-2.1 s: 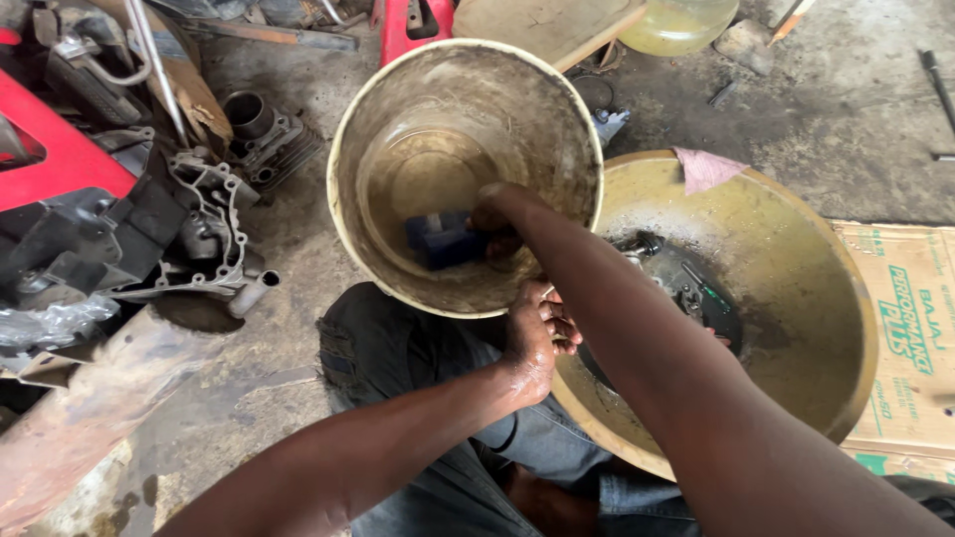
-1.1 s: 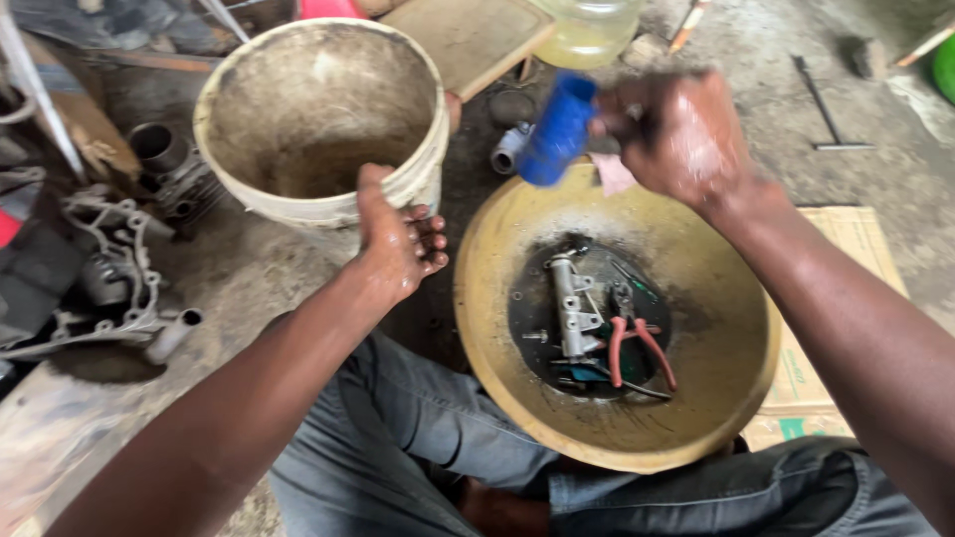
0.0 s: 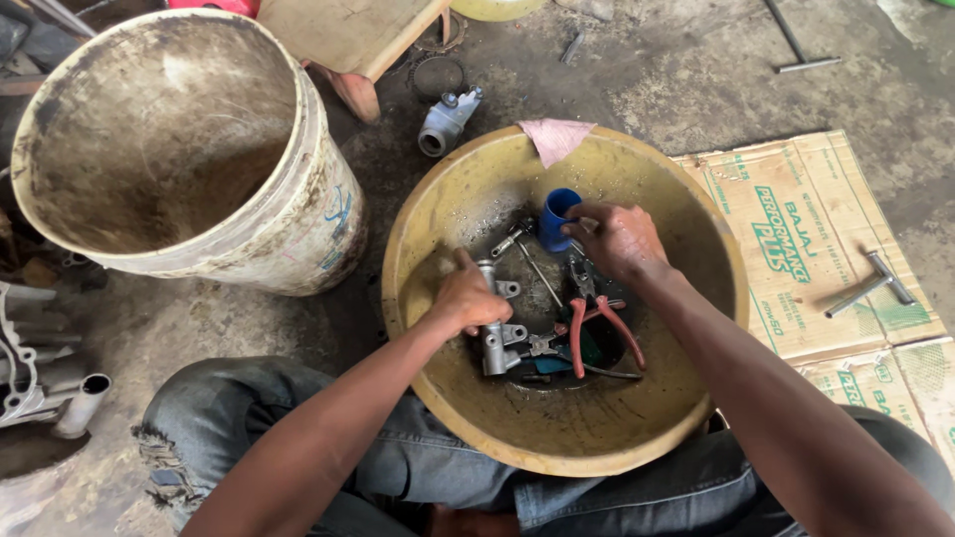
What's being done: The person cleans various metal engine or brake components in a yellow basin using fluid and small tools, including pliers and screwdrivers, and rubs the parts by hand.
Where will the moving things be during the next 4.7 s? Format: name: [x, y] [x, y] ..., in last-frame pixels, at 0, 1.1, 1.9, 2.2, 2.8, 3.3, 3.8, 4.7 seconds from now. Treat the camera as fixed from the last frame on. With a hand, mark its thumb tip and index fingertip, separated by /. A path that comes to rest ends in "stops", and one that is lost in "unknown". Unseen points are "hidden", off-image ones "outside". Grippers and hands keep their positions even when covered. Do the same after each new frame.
blue plastic cup: [560, 219] [563, 200] stops
red-handled pliers: [592, 307] [592, 307] [592, 307] [592, 307] [574, 344] [554, 348] stops
silver brake cylinder body: [494, 325] [487, 335] [487, 335] [487, 335] [496, 371] [496, 359] stops
small metal piston: hidden hidden hidden hidden hidden [523, 310] [533, 302] [516, 272]
left hand: [496, 317]/[450, 253] [401, 223]/[414, 161] [390, 237]/[403, 176] [440, 242]/[468, 214] [463, 358]/[442, 338] [522, 325]/[522, 295] [503, 329]/[518, 303] [514, 270]/[536, 262]
right hand: [566, 230]/[571, 215] [583, 273]/[578, 249] [572, 292]/[581, 274] [585, 256]/[585, 243] [575, 324]/[579, 338] [534, 337]/[538, 340] [547, 358]/[545, 354] [529, 274]/[516, 254]

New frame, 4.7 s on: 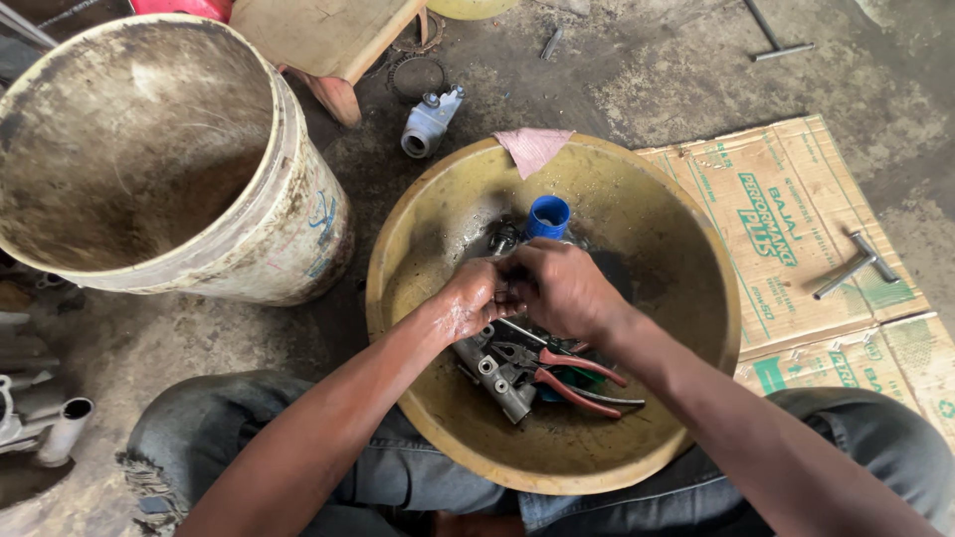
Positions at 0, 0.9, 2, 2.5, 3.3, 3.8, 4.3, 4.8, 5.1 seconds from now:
small metal piston: [509, 282] [529, 257] [521, 254] [528, 261] [516, 263] [540, 271] [525, 273] [532, 260] [522, 251]
left hand: [508, 280]/[529, 270] [523, 262]/[523, 264] [523, 271]/[524, 255] [520, 267]/[529, 248] [509, 260]/[524, 259] [527, 277]/[529, 262] [519, 260]/[529, 266] [516, 260]/[524, 252] [510, 247]/[520, 253]
right hand: [522, 286]/[508, 265] [537, 244]/[541, 278] [536, 233]/[537, 247] [543, 245]/[538, 246] [529, 266]/[516, 250] [542, 264]/[542, 259] [536, 281]/[545, 275] [560, 246]/[554, 248] [591, 258]/[611, 267]

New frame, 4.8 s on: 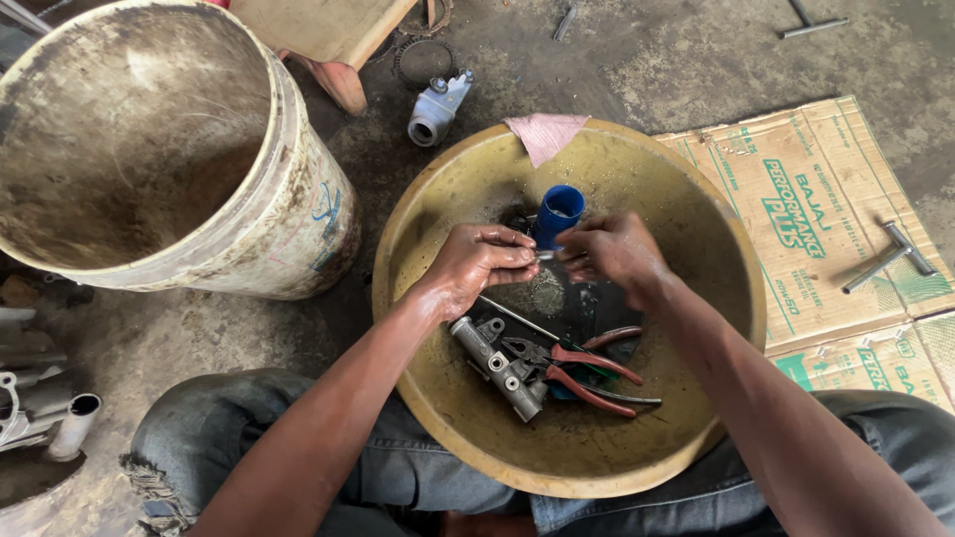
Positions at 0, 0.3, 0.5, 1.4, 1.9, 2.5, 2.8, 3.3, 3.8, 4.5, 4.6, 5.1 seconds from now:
small metal piston: [540, 255] [530, 246] [514, 247] [528, 254] [525, 259] [516, 242] [531, 264] [524, 262] [532, 260] [520, 260] [514, 252] [511, 240]
small green screwdriver: hidden hidden hidden hidden hidden [586, 242] [583, 230] [584, 223] [572, 225] [553, 252] [547, 251] [556, 241]
left hand: [524, 255]/[533, 247] [517, 242]/[528, 248] [525, 244]/[531, 260] [521, 263]/[537, 257] [525, 267]/[536, 257] [514, 248]/[526, 243] [539, 270]/[543, 273] [525, 276]/[534, 266] [538, 279]/[536, 266] [519, 273]/[527, 258] [522, 267]/[529, 245] [511, 241]/[519, 235]
right hand: [570, 240]/[563, 243] [602, 252]/[624, 262] [561, 234]/[560, 260] [584, 271]/[588, 261] [582, 308]/[586, 296] [559, 244]/[550, 275] [558, 229]/[551, 243] [572, 222]/[574, 234] [554, 235]/[551, 232] [543, 262]/[541, 255] [548, 264]/[544, 254] [554, 248]/[545, 237]

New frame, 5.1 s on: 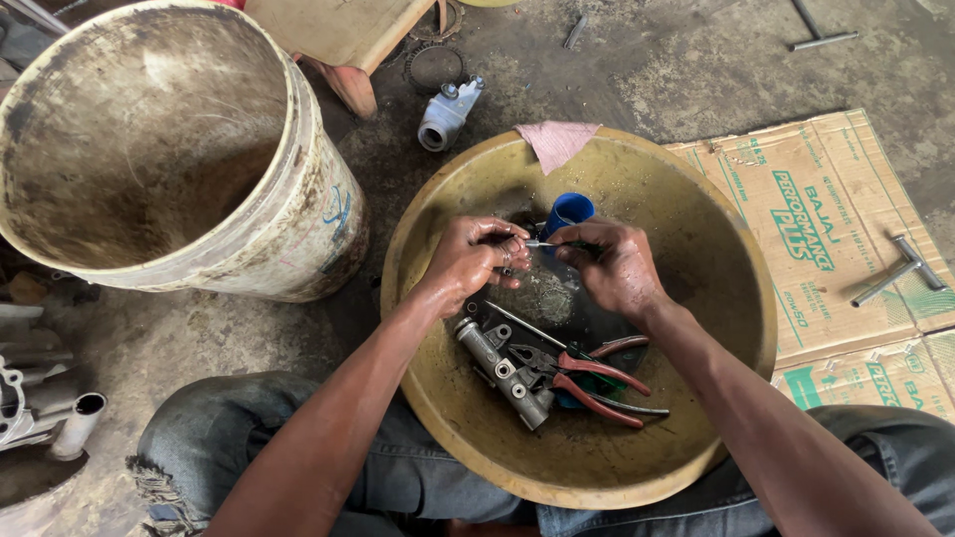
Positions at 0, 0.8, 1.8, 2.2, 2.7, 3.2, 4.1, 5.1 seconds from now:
small green screwdriver: [564, 245] [563, 245] [554, 241] [551, 245] [553, 252] [564, 250] [564, 248] [546, 250]
left hand: [519, 244]/[526, 239] [510, 240]/[519, 238] [511, 233]/[518, 242] [513, 244]/[520, 239] [516, 239]/[518, 269] [524, 239]/[517, 278] [513, 225]/[513, 264] [521, 237]/[514, 262]

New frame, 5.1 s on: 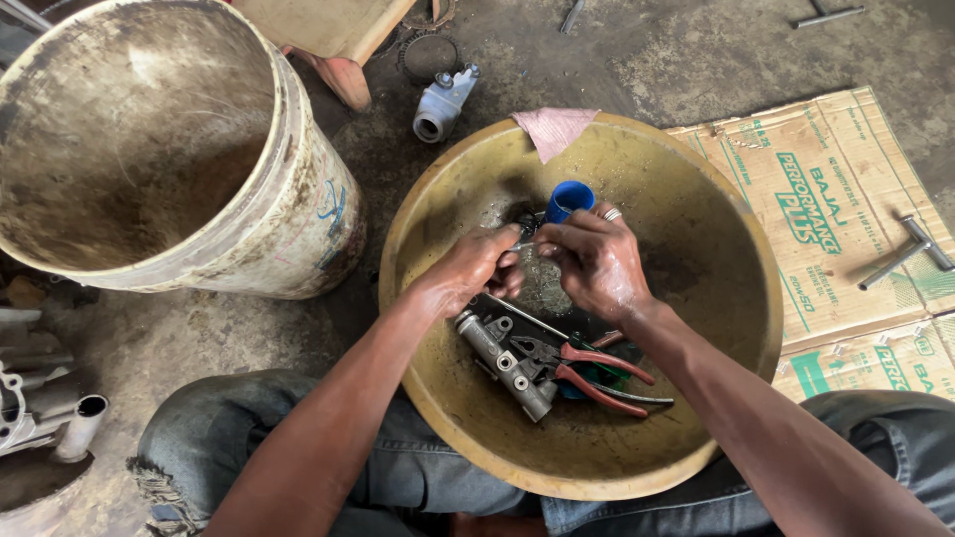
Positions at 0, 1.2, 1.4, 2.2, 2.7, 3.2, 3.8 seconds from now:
blue plastic cup: [569, 203] [569, 203] [569, 203] [569, 203] [569, 203] [557, 209] [566, 246]
small green screwdriver: [540, 243] [539, 240] [540, 241] [534, 246] [566, 237] [593, 217] [574, 233]
left hand: [515, 231]/[509, 256] [507, 222]/[509, 247] [506, 227]/[511, 248] [510, 236]/[508, 254] [516, 247]/[514, 267] [508, 245]/[525, 243] [512, 248]/[521, 241]
right hand: [545, 247]/[540, 237] [544, 242]/[537, 237] [541, 240]/[540, 237] [537, 251]/[532, 243] [577, 240]/[559, 235] [574, 232]/[585, 201] [563, 259]/[560, 228]

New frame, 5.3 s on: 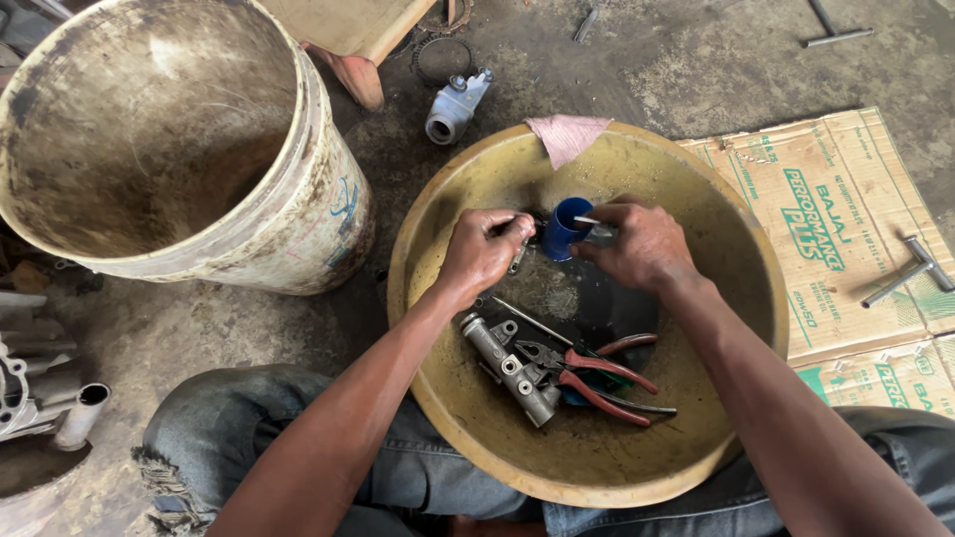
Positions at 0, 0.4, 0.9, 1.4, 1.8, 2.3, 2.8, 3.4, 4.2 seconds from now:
small metal piston: [527, 228] [530, 234] [524, 252] [524, 244] [517, 238] [510, 237] [513, 240] [514, 241] [521, 243]
small green screwdriver: [595, 224] [587, 234] [557, 255] [588, 230] [579, 245] [588, 228] [601, 232] [589, 271] [818, 170]
left hand: [530, 224]/[531, 232] [519, 238]/[535, 226] [516, 247]/[517, 209] [518, 231]/[526, 220] [525, 243]/[525, 243] [526, 241]/[525, 236] [527, 243]/[525, 247] [527, 252]/[524, 250] [530, 257]/[525, 257]
right hand: [575, 250]/[585, 217] [576, 246]/[565, 233] [533, 274]/[531, 253] [570, 249]/[566, 240] [569, 273]/[577, 259] [563, 276]/[565, 268] [580, 291]/[582, 289] [586, 300]/[589, 289] [779, 174]/[790, 174]

